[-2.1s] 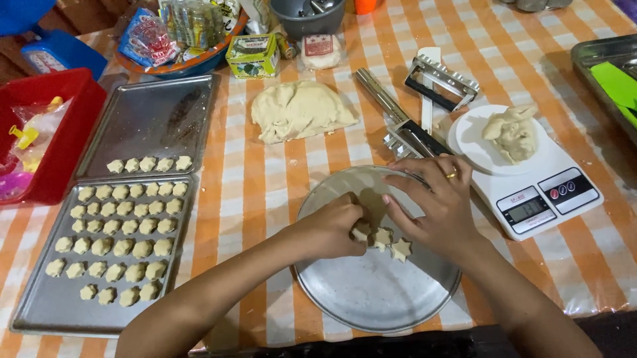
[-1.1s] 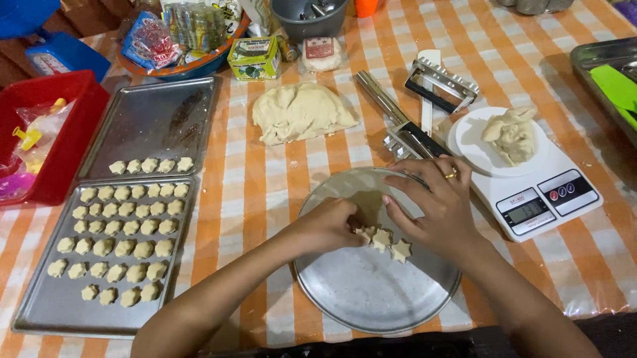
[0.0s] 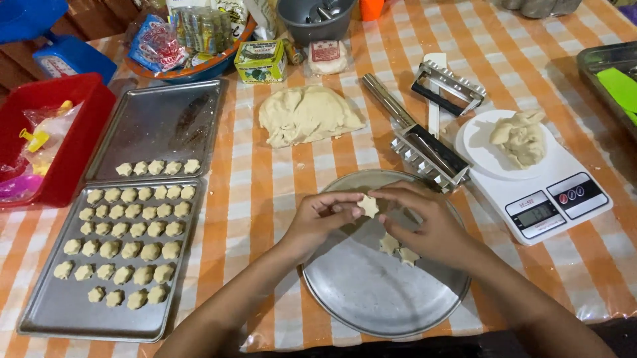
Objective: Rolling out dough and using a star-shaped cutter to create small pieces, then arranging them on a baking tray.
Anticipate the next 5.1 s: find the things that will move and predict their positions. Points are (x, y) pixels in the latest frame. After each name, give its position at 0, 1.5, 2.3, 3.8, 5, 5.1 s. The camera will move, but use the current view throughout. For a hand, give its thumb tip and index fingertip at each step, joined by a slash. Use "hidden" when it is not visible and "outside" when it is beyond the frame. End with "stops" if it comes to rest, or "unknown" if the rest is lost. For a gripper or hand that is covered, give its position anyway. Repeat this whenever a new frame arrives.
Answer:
star-shaped dough piece: (368, 206) (363, 212) (360, 213) (360, 220) (360, 214) (359, 211)
left hand: (360, 214)/(362, 196) (361, 222)/(362, 201) (353, 213)/(360, 199) (358, 232)/(363, 204) (360, 223)/(363, 204) (357, 218)/(358, 200)
right hand: (381, 217)/(368, 192) (380, 213)/(373, 206) (377, 213)/(372, 209) (377, 219)/(371, 214) (379, 216)/(373, 199) (382, 213)/(373, 197)

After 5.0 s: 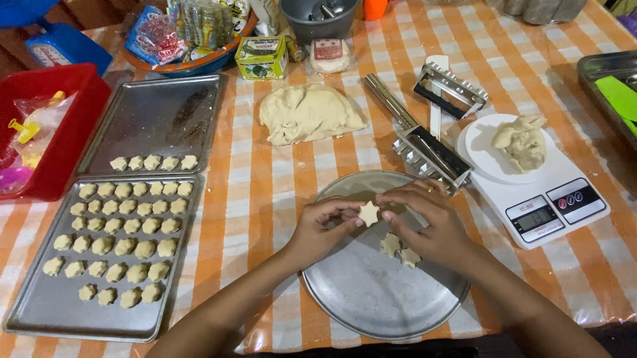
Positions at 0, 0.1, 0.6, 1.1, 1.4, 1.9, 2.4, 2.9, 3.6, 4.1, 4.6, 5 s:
star-shaped dough piece: (369, 213) (367, 210) (287, 163) (78, 148) (95, 163) (100, 159) (106, 160) (114, 160) stops
left hand: (363, 222)/(366, 204) (360, 218)/(361, 199) (300, 161)/(297, 148) (92, 144)/(87, 145) (96, 162)/(95, 167) (81, 158)/(84, 164) (126, 120)/(113, 109) (392, 266)/(404, 228) (392, 264)/(397, 237) (395, 257)/(406, 230) (402, 258)/(391, 238) (393, 255)/(395, 238)
right hand: (384, 215)/(378, 198) (386, 212)/(378, 197) (386, 213)/(379, 201) (373, 225)/(369, 214) (371, 222)/(368, 212) (372, 219)/(368, 215) (383, 209)/(378, 206) (405, 189)/(406, 181) (401, 193)/(403, 186) stops

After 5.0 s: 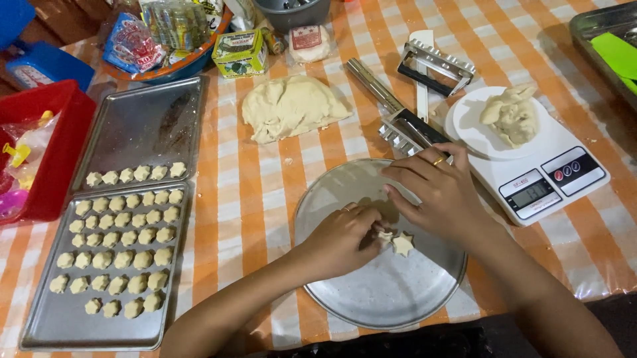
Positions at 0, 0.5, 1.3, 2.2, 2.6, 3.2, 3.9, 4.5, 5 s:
star-shaped dough piece: (385, 237) (386, 238) (385, 232) (373, 212) (372, 208) (372, 198) (382, 212) (378, 222) (384, 224)
left hand: (381, 246)/(383, 229) (384, 245)/(384, 214) (382, 240)/(386, 214) (370, 215)/(374, 180) (367, 212)/(368, 177) (369, 215)/(369, 168) (368, 215)/(380, 193) (375, 222)/(378, 215) (376, 225)/(382, 210)
right hand: (385, 184)/(384, 175) (384, 185)/(385, 175) (385, 181)/(387, 175) (383, 209)/(373, 200) (383, 205)/(376, 200) (380, 204)/(378, 197) (388, 205)/(379, 199) (388, 217)/(375, 210) (388, 213)/(377, 209)

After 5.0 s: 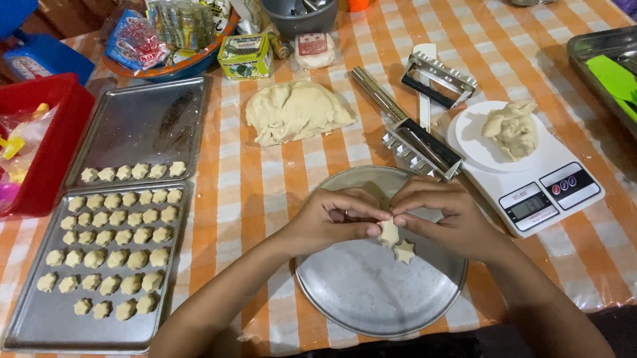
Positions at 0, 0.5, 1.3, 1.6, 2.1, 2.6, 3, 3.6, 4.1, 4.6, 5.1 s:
star-shaped dough piece: (388, 232) (386, 235) (379, 199) (380, 201) (377, 202) (375, 200) (377, 207) (378, 208) (384, 209) (386, 214) (383, 215)
left hand: (384, 233)/(391, 218) (379, 228)/(384, 217) (375, 210)/(381, 199) (376, 212)/(383, 201) (376, 204)/(380, 191) (376, 212)/(375, 189) (376, 215)/(375, 195) (378, 213)/(376, 188) (375, 210)/(380, 195) (377, 213)/(381, 204) (376, 215)/(380, 203)
right hand: (395, 221)/(385, 217) (394, 227)/(382, 222) (391, 205)/(385, 191) (392, 201)/(388, 196) (395, 197)/(386, 184) (389, 211)/(388, 204) (389, 213)/(386, 205) (388, 212)/(387, 206) (393, 208)/(389, 204) (393, 209)/(389, 206) (391, 218)/(386, 209)

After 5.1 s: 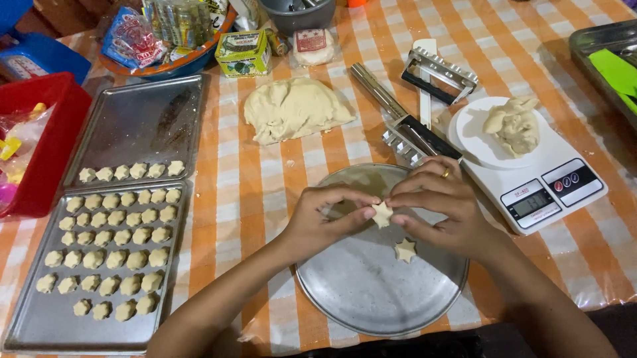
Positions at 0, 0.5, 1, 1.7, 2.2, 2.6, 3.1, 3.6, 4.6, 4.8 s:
star-shaped dough piece: (382, 214) (382, 207) (381, 201) (380, 199) (277, 129) (158, 133) (177, 148) stops
left hand: (375, 213)/(379, 201) (377, 219)/(372, 200) (374, 209)/(375, 195) (370, 210)/(370, 188) (280, 142)/(272, 117) (162, 129)/(160, 121) (178, 144)/(180, 144) (226, 124)/(220, 102) (384, 288)/(372, 209) (381, 290)/(374, 204)
right hand: (391, 217)/(385, 207) (391, 208)/(388, 203) (392, 202)/(390, 190) (390, 204)/(389, 195) (376, 210)/(379, 212) (366, 228)/(370, 232) (364, 229)/(370, 236) (402, 187)/(401, 190) (404, 256)/(393, 242) (407, 262)/(396, 253)

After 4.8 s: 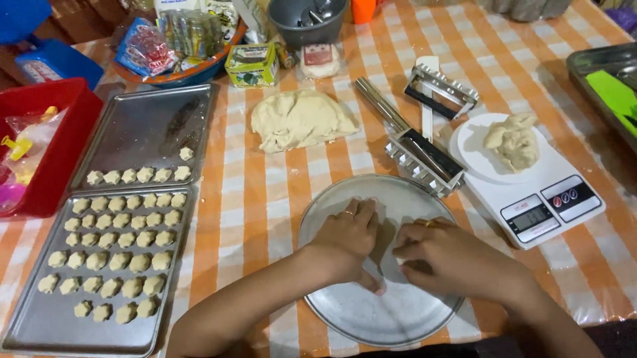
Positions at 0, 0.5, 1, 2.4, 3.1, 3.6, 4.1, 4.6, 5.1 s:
star-shaped dough piece: (401, 258) (404, 260) (407, 263) (412, 266) (393, 229) (398, 199) stops
left hand: (380, 298)/(374, 212) (381, 297)/(376, 217) (382, 296)/(377, 213) (381, 297)/(379, 214) (382, 248)/(388, 229) (386, 196)/(394, 195) (397, 205)/(399, 190) (395, 205)/(396, 181) (389, 199)/(396, 180)
right hand: (405, 270)/(395, 261) (403, 267)/(408, 268) (409, 272)/(405, 269) (417, 273)/(404, 269) (405, 234)/(390, 227) (410, 210)/(402, 191) (410, 205)/(403, 192) (406, 207)/(400, 189) (403, 201)/(404, 195)

